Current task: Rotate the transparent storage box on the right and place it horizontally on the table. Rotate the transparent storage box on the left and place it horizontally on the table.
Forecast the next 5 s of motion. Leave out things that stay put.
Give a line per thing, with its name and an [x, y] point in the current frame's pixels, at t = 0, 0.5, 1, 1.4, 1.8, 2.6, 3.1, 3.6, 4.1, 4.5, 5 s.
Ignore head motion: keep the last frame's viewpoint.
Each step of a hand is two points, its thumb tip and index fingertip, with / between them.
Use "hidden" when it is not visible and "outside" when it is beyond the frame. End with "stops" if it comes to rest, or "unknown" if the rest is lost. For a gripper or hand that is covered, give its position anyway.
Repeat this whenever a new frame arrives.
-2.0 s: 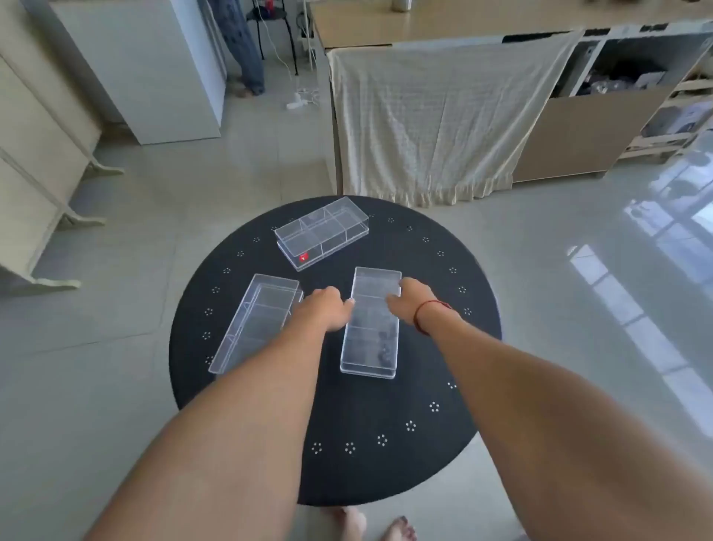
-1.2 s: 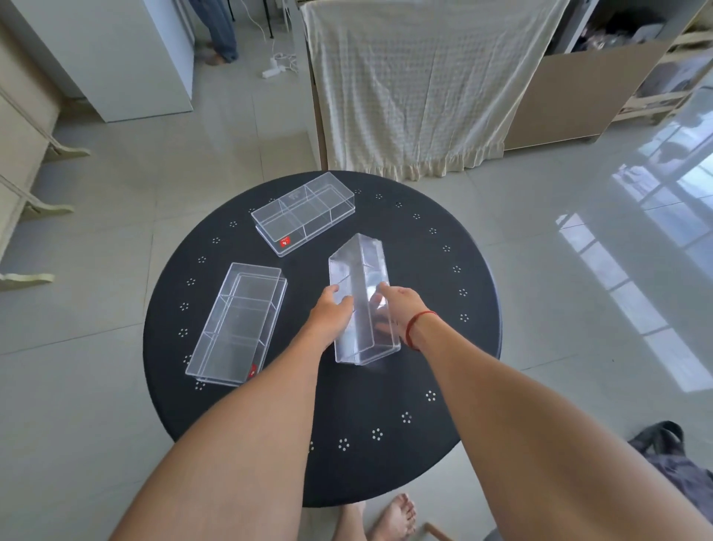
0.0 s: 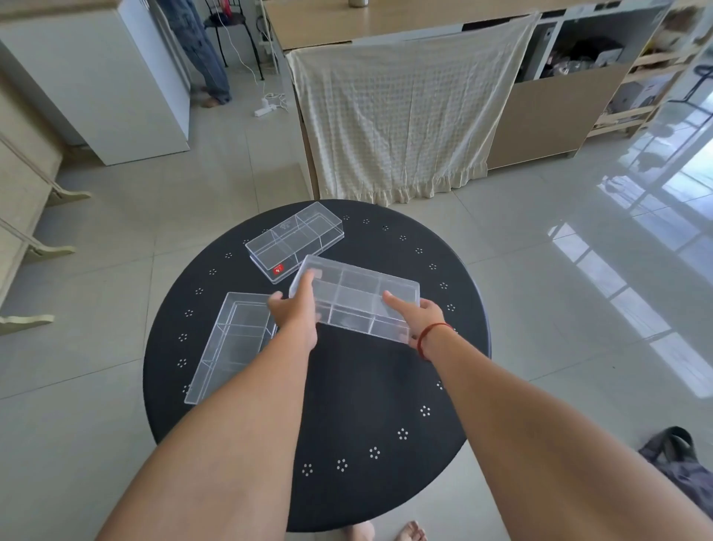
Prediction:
transparent storage box: [356, 299] [374, 324] [374, 330] [384, 332] [366, 325] stops
transparent storage box: [233, 346] [233, 346] [233, 346] [233, 346] [233, 346] [242, 352] [256, 330] [236, 274] [231, 273] [230, 277] [241, 316]
left hand: [311, 272]/[290, 290] [328, 317]/[319, 320] [330, 327]/[316, 321] [343, 330]/[326, 321] [295, 304]/[274, 298] [228, 313]/[226, 332] [252, 312]/[239, 304] [245, 295]/[242, 252] [197, 281]/[230, 254] [169, 259]/[177, 264] [192, 303]/[183, 300]
right hand: [383, 293]/[401, 304] [401, 319]/[418, 313] [404, 327]/[420, 320] [412, 333]/[432, 328] [366, 293]/[389, 279] [269, 305]/[277, 332] [289, 291]/[292, 310] [284, 218]/[292, 259] [257, 248]/[265, 257] [259, 252]/[271, 254] [265, 292]/[281, 298]

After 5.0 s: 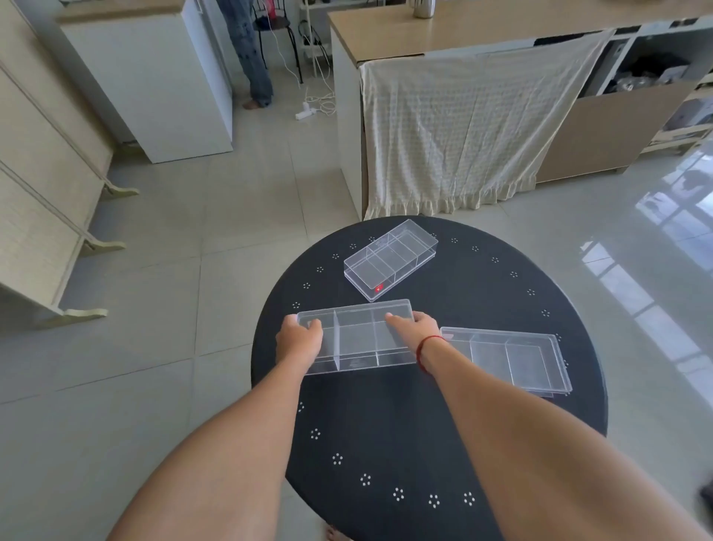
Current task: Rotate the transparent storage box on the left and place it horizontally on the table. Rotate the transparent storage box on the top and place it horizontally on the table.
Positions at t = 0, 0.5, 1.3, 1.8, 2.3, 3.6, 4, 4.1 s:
transparent storage box: [355, 337] [353, 358] [361, 370] stops
transparent storage box: [390, 259] [390, 259] [392, 255] [399, 276] [413, 268] [388, 275] [372, 252] [372, 251]
left hand: [313, 323]/[297, 317] [315, 320]/[290, 318] [367, 254]/[349, 271] [368, 248]/[354, 270] [381, 245]/[372, 248] [368, 276]/[358, 267] [358, 252]/[346, 240] [357, 250]/[345, 238]
right hand: [387, 315]/[394, 320] [386, 325]/[394, 328] [414, 233]/[441, 225] [426, 237]/[444, 262] [454, 246]/[467, 261] [414, 276]/[413, 279] [389, 257]/[396, 240] [389, 255]/[395, 238]

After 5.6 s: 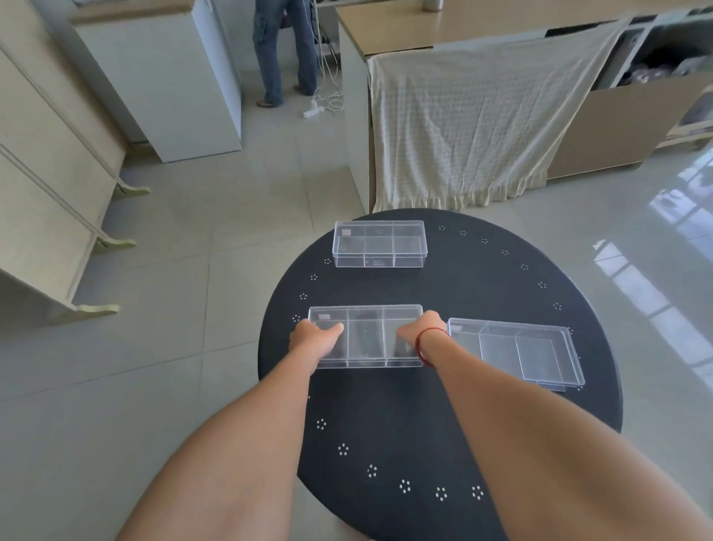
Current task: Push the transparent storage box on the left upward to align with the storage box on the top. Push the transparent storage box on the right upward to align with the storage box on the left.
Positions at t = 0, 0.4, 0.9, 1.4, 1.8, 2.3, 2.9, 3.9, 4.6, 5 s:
transparent storage box: [515, 352] [515, 352] [515, 352] [515, 352] [515, 352] [515, 352] [515, 352] [385, 347] [375, 325] [374, 323]
transparent storage box: [365, 336] [378, 296] [379, 291] [379, 284] [378, 283] stops
left hand: [340, 325]/[312, 324] [355, 288]/[326, 284] [354, 283]/[331, 281] [352, 276]/[330, 272] [348, 276]/[320, 267] [348, 266]/[320, 263] [466, 305]/[441, 311] [363, 347]/[329, 343] [350, 321]/[321, 318] [350, 318]/[321, 315]
right hand: [407, 334]/[411, 331] [412, 288]/[424, 287] [409, 283]/[420, 283] [412, 276]/[423, 274] [409, 276]/[419, 275] [410, 270]/[430, 270] [524, 305]/[539, 305] [418, 350]/[433, 348] [406, 328]/[417, 332] [408, 313]/[422, 323]

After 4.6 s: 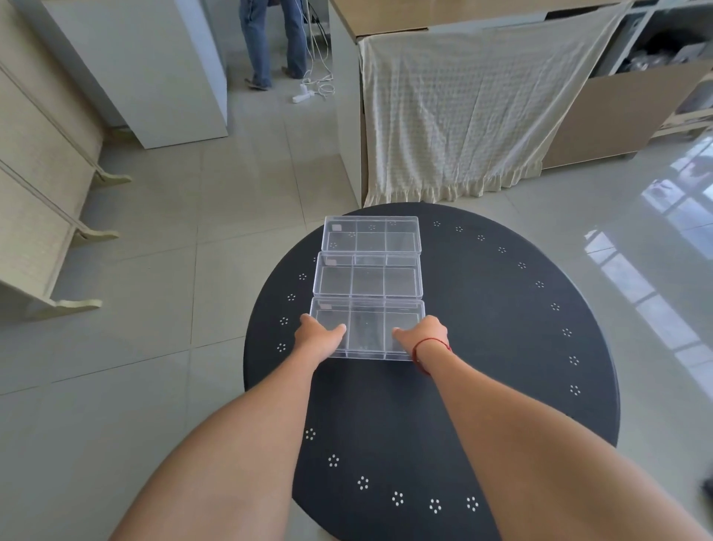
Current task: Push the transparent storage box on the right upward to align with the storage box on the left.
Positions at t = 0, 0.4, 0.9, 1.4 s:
left hand: [341, 325]/[310, 320] [341, 322]/[310, 317] [323, 257]/[305, 253] [325, 248]/[323, 256]
right hand: [400, 332]/[412, 335] [402, 317]/[416, 326] [396, 253]/[423, 249] [392, 251]/[418, 247]

